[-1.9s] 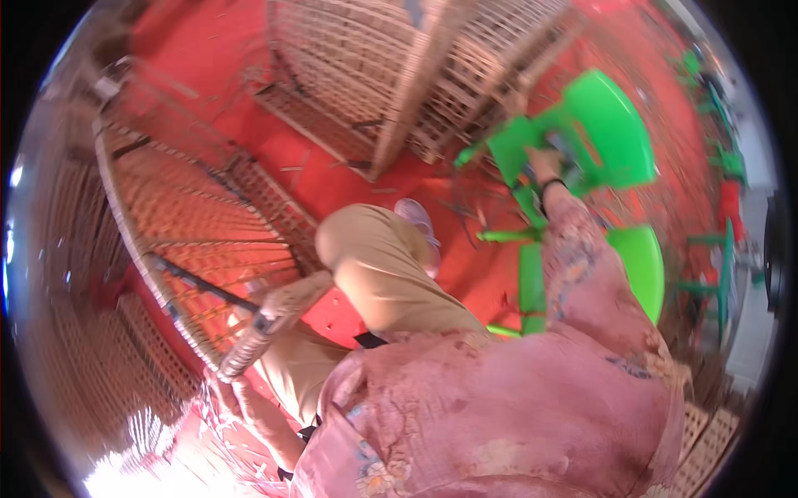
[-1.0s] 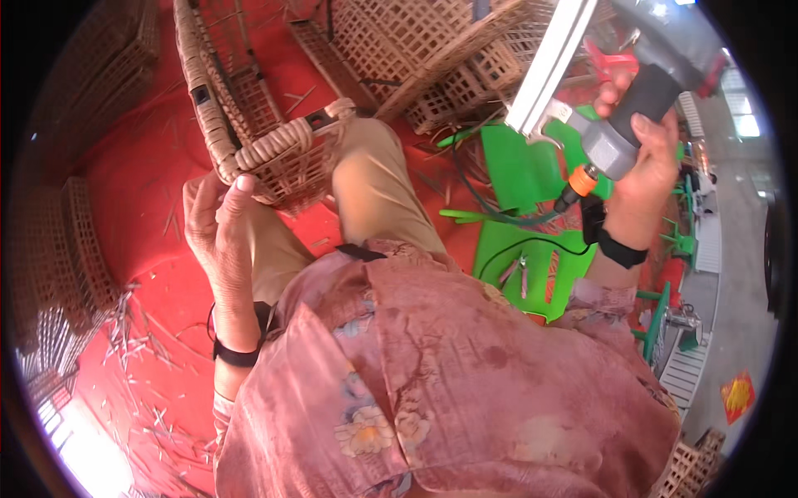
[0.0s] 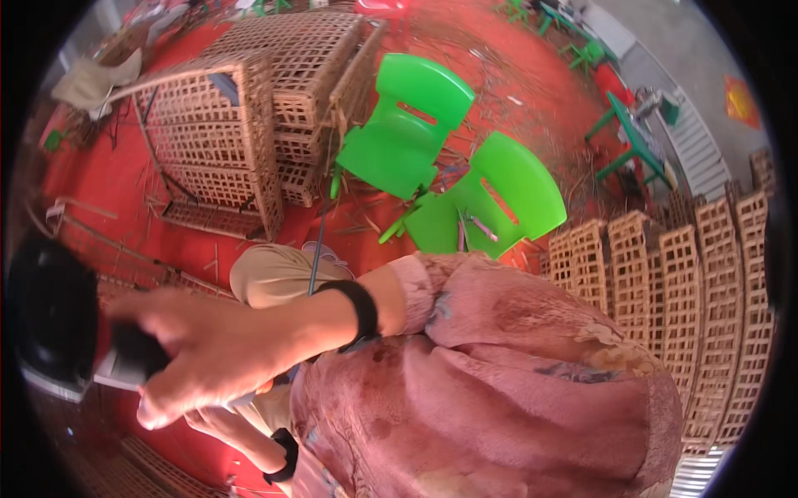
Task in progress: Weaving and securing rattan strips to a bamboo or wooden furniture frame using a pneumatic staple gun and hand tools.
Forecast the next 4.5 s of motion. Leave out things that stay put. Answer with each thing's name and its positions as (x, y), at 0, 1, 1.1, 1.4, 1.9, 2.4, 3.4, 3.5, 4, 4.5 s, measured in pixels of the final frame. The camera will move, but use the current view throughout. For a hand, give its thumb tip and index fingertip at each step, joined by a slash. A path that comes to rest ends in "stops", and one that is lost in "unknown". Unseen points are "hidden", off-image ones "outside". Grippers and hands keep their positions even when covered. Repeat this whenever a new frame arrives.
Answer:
grey pneumatic staple gun: (81, 330) (166, 251) (155, 260) (122, 353) (125, 333) (157, 270) (173, 329) (171, 335) (155, 362) (143, 381)
woven rattan furniture frame: (137, 286) (115, 316) (106, 318) (141, 280) stops
blue air hose: (318, 243) (330, 263) (327, 264) (346, 274) (338, 282) (338, 290) (349, 293) (351, 292) (329, 298) (333, 302)
left hand: (193, 386)/(181, 375) (184, 407)/(167, 382) (192, 410)/(172, 377) (183, 430)/(147, 381) (199, 385)/(170, 353) (206, 327)/(185, 308) (182, 340)/(165, 323) (177, 346)/(161, 328) (155, 365)/(141, 345) (143, 378)/(131, 351)
right hand: (165, 430)/(114, 373) (191, 298)/(178, 274) (182, 320)/(166, 289) (185, 378)/(141, 298) (188, 463)/(136, 303) (221, 411)/(149, 259) (333, 207)/(340, 205) (333, 220)/(341, 221) (309, 206)/(315, 208) (283, 209)/(287, 211)

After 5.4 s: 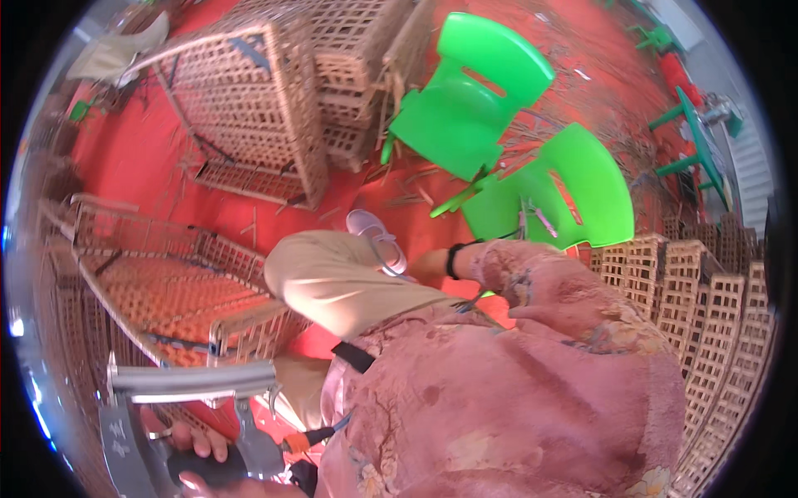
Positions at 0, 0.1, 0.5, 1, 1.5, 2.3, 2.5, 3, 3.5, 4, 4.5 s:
grey pneumatic staple gun: (187, 430) (183, 434) (160, 439) (156, 384) (134, 385) (171, 410) (168, 407) (160, 420) (167, 438) (170, 441) (171, 424)
woven rattan furniture frame: (175, 293) (175, 293) (175, 293) (175, 293) (175, 293) (190, 311) (189, 309) (191, 311) (191, 314) stops
blue air hose: (468, 303) (484, 303) (392, 239) hidden hidden (461, 423) (464, 442) (465, 490) outside (458, 496) (486, 446)
left hand: (179, 473)/(154, 419) (188, 478)/(160, 418) (168, 446)/(162, 389) (197, 378)/(210, 356) (288, 466)/(184, 431) (250, 360)/(228, 361) (250, 359)/(228, 361) (251, 362)/(229, 362) (245, 364)/(225, 363) (239, 362)/(220, 362) (239, 366)/(217, 368)
right hand: (418, 285)/(414, 279) (433, 303)/(430, 299) (390, 230)/(383, 214) (282, 439)/(184, 341) (246, 374)/(235, 340) (213, 447)/(209, 414) (208, 445)/(207, 409) (174, 440)/(176, 408) (183, 454)/(182, 441) (194, 460)/(192, 440) (209, 447)/(203, 414)

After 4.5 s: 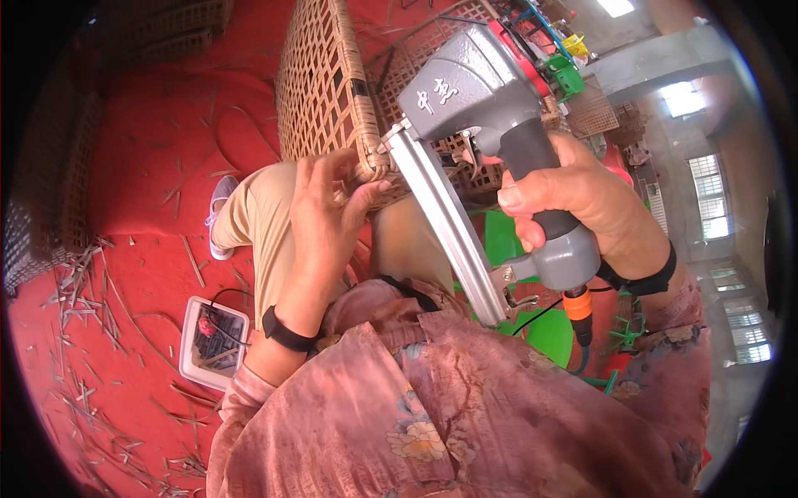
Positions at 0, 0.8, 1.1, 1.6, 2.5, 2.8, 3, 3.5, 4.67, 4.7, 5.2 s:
grey pneumatic staple gun: (496, 139) (533, 213) (513, 230) (487, 237) (510, 263) stops
woven rattan furniture frame: (330, 100) (358, 121) (356, 117) (351, 99) (328, 88) (324, 91) (361, 100) (346, 104) (328, 94) stops
metal hand tool with red cord: hidden hidden hidden hidden (484, 343) (468, 348) (475, 344) (497, 332) (417, 160) (417, 160) (415, 153)
blue air hose: (580, 364) (604, 302) (550, 319) (488, 313) (486, 296) stops
left hand: (379, 185)/(353, 158) (356, 194)/(348, 167) (347, 190)/(338, 159) (278, 186)/(273, 164) (272, 154)/(257, 140) (264, 169)/(250, 160) (319, 197)/(301, 179) (337, 192)/(316, 175) (354, 193)/(340, 178) stops
right hand: (505, 198)/(501, 181) (543, 226)/(534, 220) (518, 230)/(515, 222) (479, 245)/(497, 243) (486, 341)/(489, 339) (458, 349)/(462, 351) (460, 350)/(468, 342) (511, 312)/(511, 311) (483, 175)/(475, 166) (482, 172)/(477, 166) (477, 152)/(452, 140)

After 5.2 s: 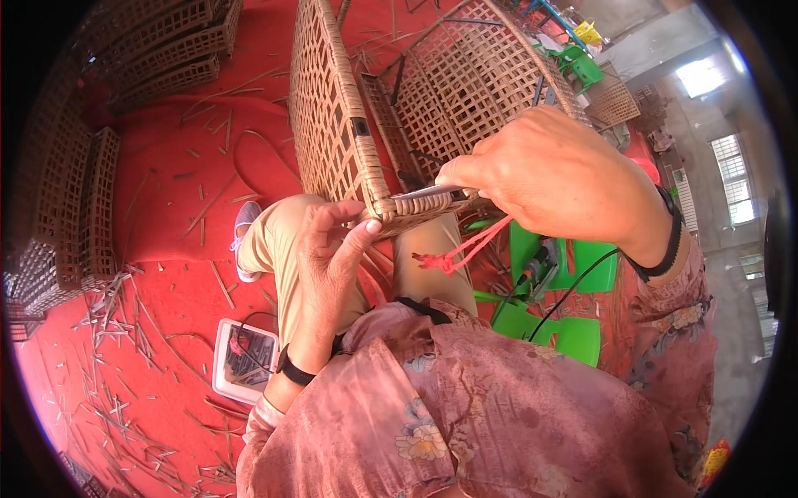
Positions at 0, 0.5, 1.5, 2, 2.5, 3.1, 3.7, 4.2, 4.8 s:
woven rattan furniture frame: (339, 124) (338, 130) (361, 98) (392, 142) (427, 147) (365, 105) (343, 119) (354, 173) (335, 118)
metal hand tool with red cord: (430, 192) (415, 212) (473, 224) (527, 319) (514, 347) hidden hidden hidden hidden
left hand: (373, 223)/(364, 213) (368, 224)/(360, 215) (374, 240)/(371, 208) (361, 223)/(359, 188) (417, 224)/(418, 173) (407, 199)/(384, 201) (294, 348)/(288, 343) (310, 352)/(237, 341) (142, 149)/(102, 140)
right hand: (494, 185)/(467, 175) (478, 252)/(468, 227) (479, 264)/(482, 236) (519, 315)/(520, 313) (511, 355)/(510, 358) (515, 225)/(517, 218) (508, 55)/(507, 54) (525, 77)/(536, 72) (514, 133)/(527, 126)

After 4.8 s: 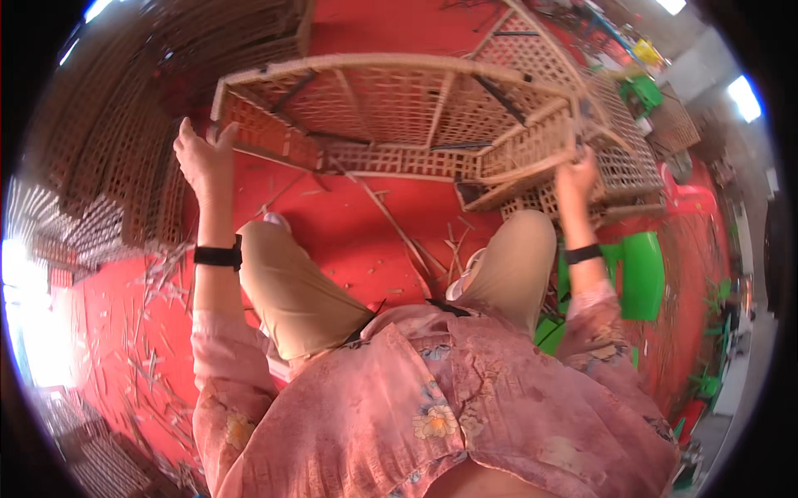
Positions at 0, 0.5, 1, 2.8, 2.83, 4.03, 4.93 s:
woven rattan furniture frame: (399, 124) (379, 112) (424, 132) (474, 115) (478, 118) (484, 129) (487, 142)
rattan strips: hidden (441, 200) (446, 133) (447, 165) (455, 155) (492, 144) (473, 246)
left hand: (231, 133)/(195, 120) (496, 227)/(492, 169) (490, 236)/(485, 217) (430, 231)/(441, 215) (430, 222)/(440, 204) (478, 211)/(477, 197) (460, 312)/(460, 287)
right hand: (564, 148)/(578, 142) (487, 190)/(512, 162) (495, 213)/(502, 205) (509, 91)/(513, 90) (510, 89)/(515, 92) (499, 169)/(491, 157) (485, 239)/(464, 254)

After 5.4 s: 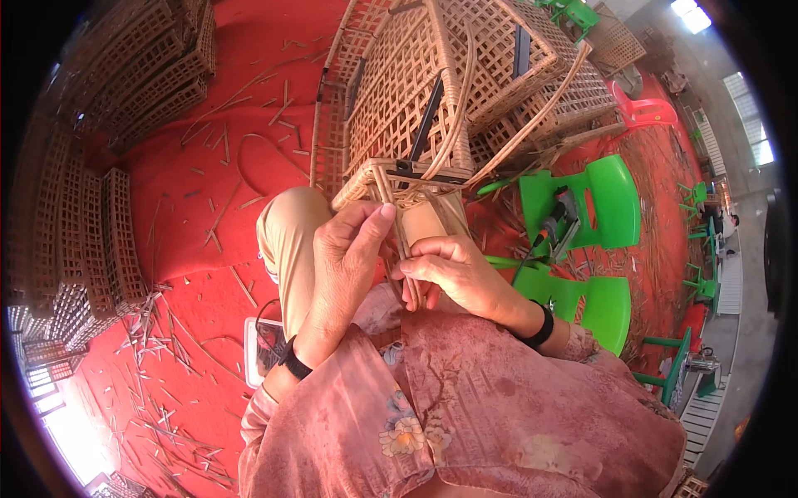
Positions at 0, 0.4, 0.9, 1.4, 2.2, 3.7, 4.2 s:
woven rattan furniture frame: (393, 106) (393, 106) (393, 106) (393, 106) (371, 116) (374, 114) (369, 108)
rattan strips: (399, 243) (400, 244) (398, 246) (402, 272) (412, 292) (392, 112) (395, 111)
left hand: (387, 209)/(395, 221) (387, 207)/(394, 223) (388, 210)/(392, 224) (387, 204)/(387, 219) (379, 173)/(381, 147) (379, 124)/(368, 99) (384, 178)/(367, 147)
right hand: (404, 263)/(402, 281) (403, 265)/(399, 283) (396, 258)/(391, 278) (398, 250)/(391, 263) (404, 165)/(387, 177) (388, 84)/(375, 95) (398, 82)/(383, 90)

